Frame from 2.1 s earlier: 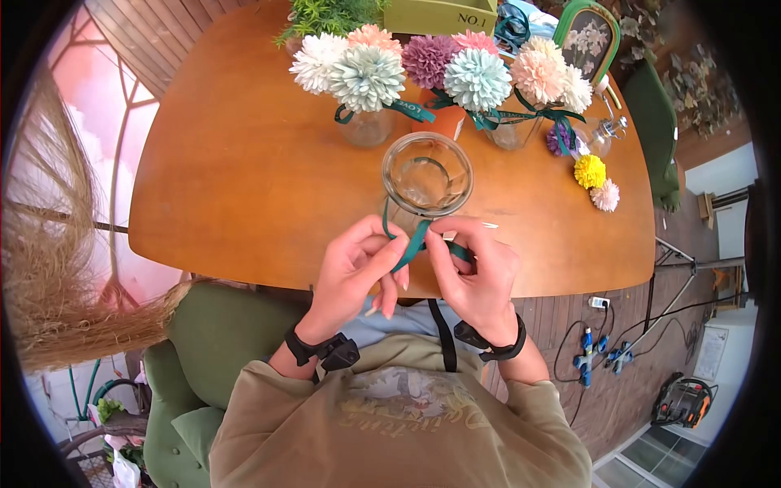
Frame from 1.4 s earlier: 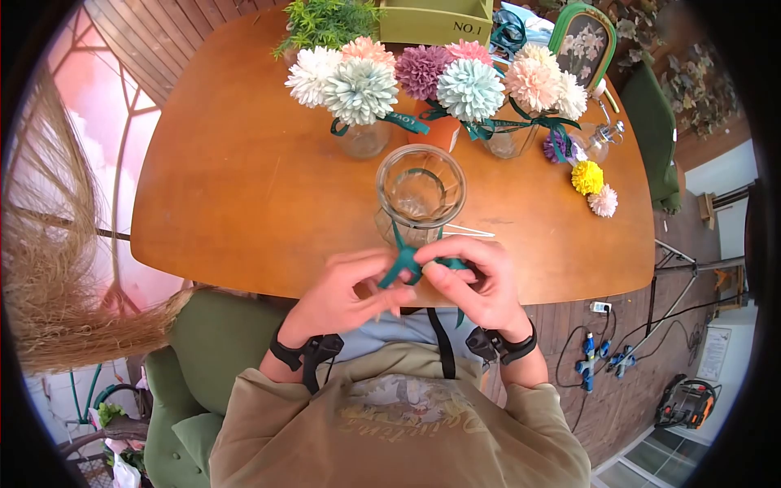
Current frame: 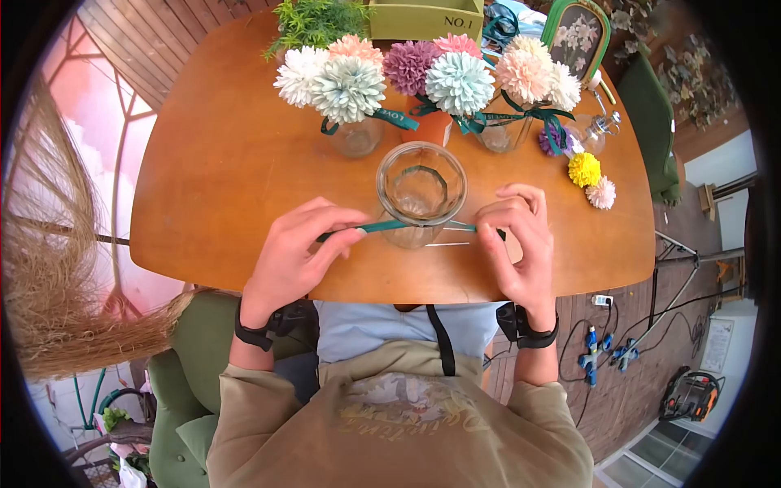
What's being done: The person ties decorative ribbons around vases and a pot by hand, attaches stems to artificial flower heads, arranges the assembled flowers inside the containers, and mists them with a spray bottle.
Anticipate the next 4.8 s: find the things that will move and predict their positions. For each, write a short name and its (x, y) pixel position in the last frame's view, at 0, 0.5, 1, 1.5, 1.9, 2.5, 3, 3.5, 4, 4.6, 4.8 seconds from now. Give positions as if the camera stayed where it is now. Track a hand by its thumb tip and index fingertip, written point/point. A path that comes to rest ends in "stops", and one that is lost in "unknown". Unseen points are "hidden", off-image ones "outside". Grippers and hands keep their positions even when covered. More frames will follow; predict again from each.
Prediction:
dark green ribbon: (412, 224) (417, 227) (417, 230) (408, 224) (408, 238) (420, 262) (413, 263) (424, 241) (424, 239) (432, 222) (429, 220)
left hand: (356, 232)/(359, 226) (379, 223)/(370, 218) (379, 222)/(368, 219) (376, 234)/(372, 230) (400, 255)/(396, 253) (404, 254)/(396, 250) (406, 238)/(404, 243) (414, 252)/(409, 251) (411, 248)/(412, 229) (369, 224)/(373, 221) (362, 224)/(365, 221)
right hand: (485, 226)/(484, 219) (448, 228)/(465, 218) (462, 215)/(477, 211) (455, 231)/(458, 220) (456, 237)/(459, 232) (440, 251)/(435, 249) (442, 268)/(435, 251) (434, 242)/(440, 232) (429, 257)/(423, 232) (489, 218)/(491, 203) (492, 215)/(493, 204)

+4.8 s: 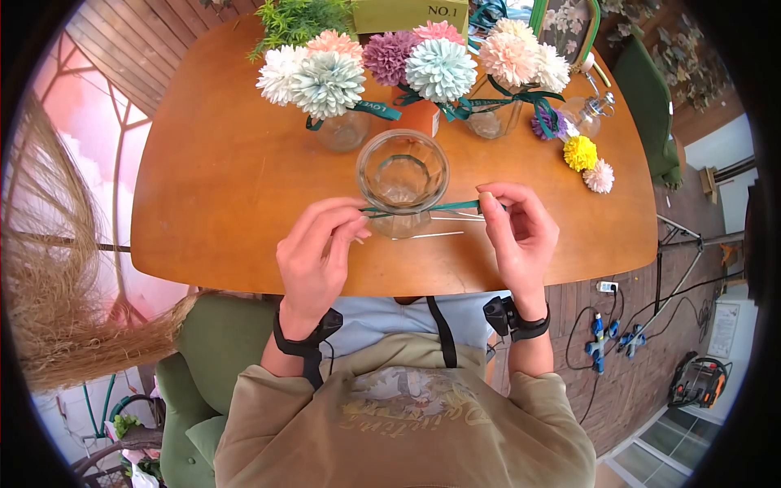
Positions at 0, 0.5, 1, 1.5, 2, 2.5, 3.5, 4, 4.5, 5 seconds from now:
dark green ribbon: (417, 210) (412, 215) (406, 228) (412, 225) (413, 226) (413, 233) (416, 236) (415, 235) (418, 234) (414, 222)
left hand: (350, 217)/(353, 214) (347, 224)/(345, 221) (391, 274)/(388, 269) (406, 278)/(414, 262) (402, 264)/(400, 252) (396, 248)/(401, 244) (402, 228)/(409, 230) (403, 230)/(408, 233) (389, 234)/(392, 229) (370, 230)/(373, 226)
right hand: (482, 202)/(483, 190) (474, 211)/(474, 199) (431, 244)/(434, 234) (413, 238)/(411, 233) (412, 244)/(413, 232) (424, 252)/(423, 228) (418, 267)/(410, 252) (425, 233)/(430, 219) (417, 247)/(414, 228) (433, 232)/(434, 220)

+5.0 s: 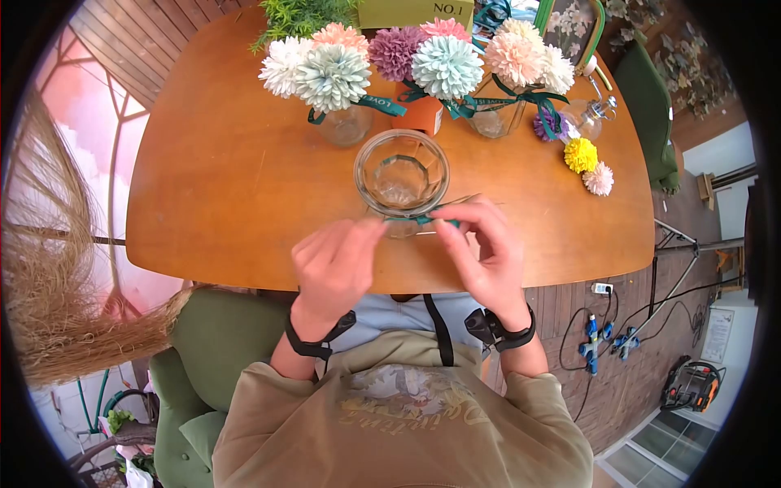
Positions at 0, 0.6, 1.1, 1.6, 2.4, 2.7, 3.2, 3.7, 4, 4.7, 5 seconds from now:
yellow flower head: (581, 155) (581, 155) (581, 155) (581, 155) (581, 155) (581, 155) (573, 165) (534, 203) (512, 216) (502, 218) (498, 220)
white stem stick: (425, 233) (425, 233) (425, 233) (425, 233) (425, 233) (454, 235) (467, 269) (508, 267) (491, 250) (480, 248) (475, 251)
left hand: (371, 226)/(374, 222) (345, 227)/(349, 225) (369, 233)/(370, 225) (372, 232)/(371, 225) (420, 272)/(422, 258) (426, 258)/(437, 237) (444, 276)/(449, 272) (489, 277)/(513, 252) (481, 258)/(501, 234) (468, 256)/(490, 230) (469, 255)/(489, 229)
right hand: (435, 229)/(436, 217) (448, 215)/(450, 208) (433, 229)/(438, 212) (435, 225)/(445, 190) (519, 212)/(521, 200) (509, 216)/(512, 202) (577, 185)/(582, 167) (540, 216)/(548, 189) (521, 230)/(532, 195) (506, 235)/(525, 204) (501, 235)/(519, 210)

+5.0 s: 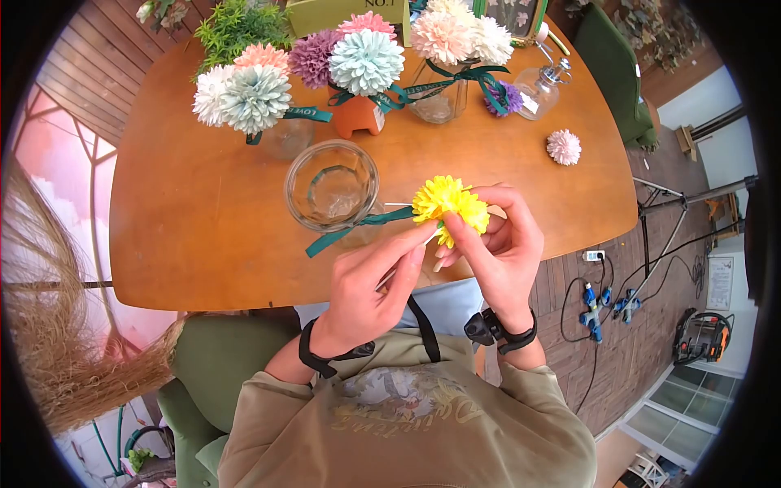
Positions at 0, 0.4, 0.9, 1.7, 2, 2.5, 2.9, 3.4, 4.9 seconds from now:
yellow flower head: (449, 209) (450, 210) (439, 241) (336, 182) stops
pale pink flower head: (563, 148) (563, 148) (563, 148) (563, 148) (560, 149) (545, 166) (531, 180) (480, 209) (516, 189)
white stem stick: hidden hidden hidden (415, 232) (445, 241) (446, 217) (461, 212) (470, 237) (434, 217)
left hand: (415, 251)/(430, 221) (416, 252)/(433, 224) (418, 265)/(417, 248) (416, 249)/(426, 224) (413, 253)/(422, 239) (429, 225)/(424, 224) (443, 223)/(448, 212) (461, 250)/(465, 239) (354, 238)/(330, 205)
right hand: (447, 224)/(463, 196) (449, 224)/(460, 193) (461, 252)/(453, 227) (492, 166)/(501, 124) (560, 162)/(563, 133) (544, 173)/(543, 155) (520, 193)/(526, 162) (494, 218)/(490, 183) (502, 220)/(537, 175)

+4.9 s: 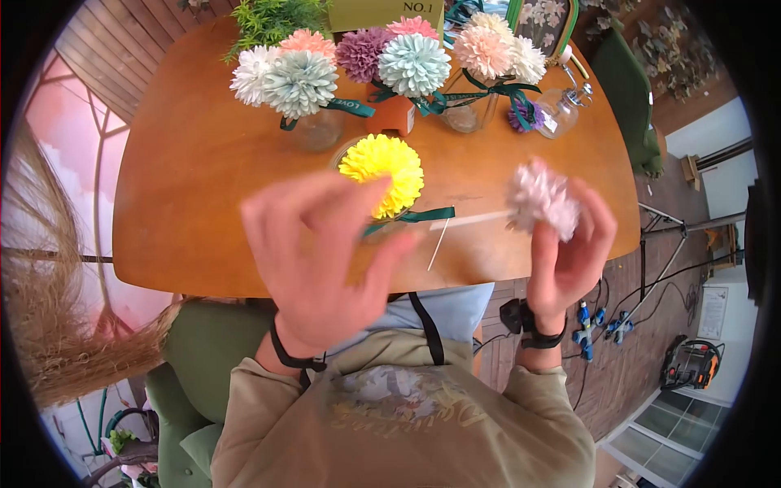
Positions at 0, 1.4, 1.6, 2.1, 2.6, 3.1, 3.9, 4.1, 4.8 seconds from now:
pale pink flower head: (542, 201) (417, 161) stops
violet flower head: (525, 116) (525, 116) (518, 124) (503, 182) (497, 188) (499, 200) (512, 199) (502, 201) (501, 209)
white stem stick: (438, 244) (444, 229) (450, 216) (463, 226) (474, 235) (465, 226) (469, 231) (474, 233) (473, 239)
left hand: (402, 231)/(388, 195) (449, 269)/(456, 248) (432, 259)/(441, 235) (430, 251)/(435, 238) (441, 247)/(451, 225) (460, 238)/(465, 223) (460, 240)/(474, 214) (463, 244)/(477, 219) (466, 246)/(479, 222)
right hand: (531, 227)/(566, 189) (535, 126)/(537, 108) (524, 133)/(526, 112) (506, 184)/(500, 163) (499, 187)/(497, 171) (491, 208)/(504, 184) (499, 215)/(523, 181) (492, 219)/(513, 184) (489, 229)/(510, 194)

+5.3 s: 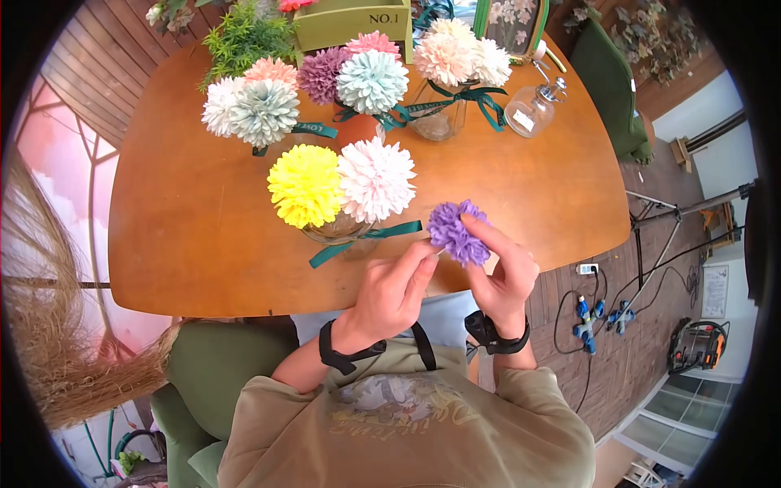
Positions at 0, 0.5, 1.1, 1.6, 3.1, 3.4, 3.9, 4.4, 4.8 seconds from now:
clear faceted glass vase: (342, 231) (342, 231) (342, 230) (314, 228) (230, 177) stops
dark green ribbon: (365, 234) (365, 234) (365, 234) (359, 237) (218, 167) stops
yellow flower head: (305, 185) (305, 185) (305, 185) (261, 191) (167, 124) stops
pale pink flower head: (376, 179) (376, 179) (376, 179) (330, 179) (202, 126) stops
violet flower head: (458, 232) (488, 222) (507, 218) (293, 245) (172, 165) stops
glass spray bottle: (530, 110) (530, 110) (530, 110) (530, 110) (532, 110) (532, 117) (532, 149) (502, 163) (449, 177)
left hand: (432, 259)/(441, 242) (427, 275)/(425, 261) (360, 247)/(304, 193) (325, 248)/(309, 219) (256, 243)/(242, 229) (288, 241)/(282, 228) unknown
right hand: (460, 247)/(468, 216) (491, 236)/(498, 207) (508, 222)/(537, 178) (416, 249)/(398, 241) (555, 87)/(562, 82) (555, 92)/(559, 92) (575, 98)/(560, 90) (554, 110)/(532, 97) (478, 95)/(465, 89)

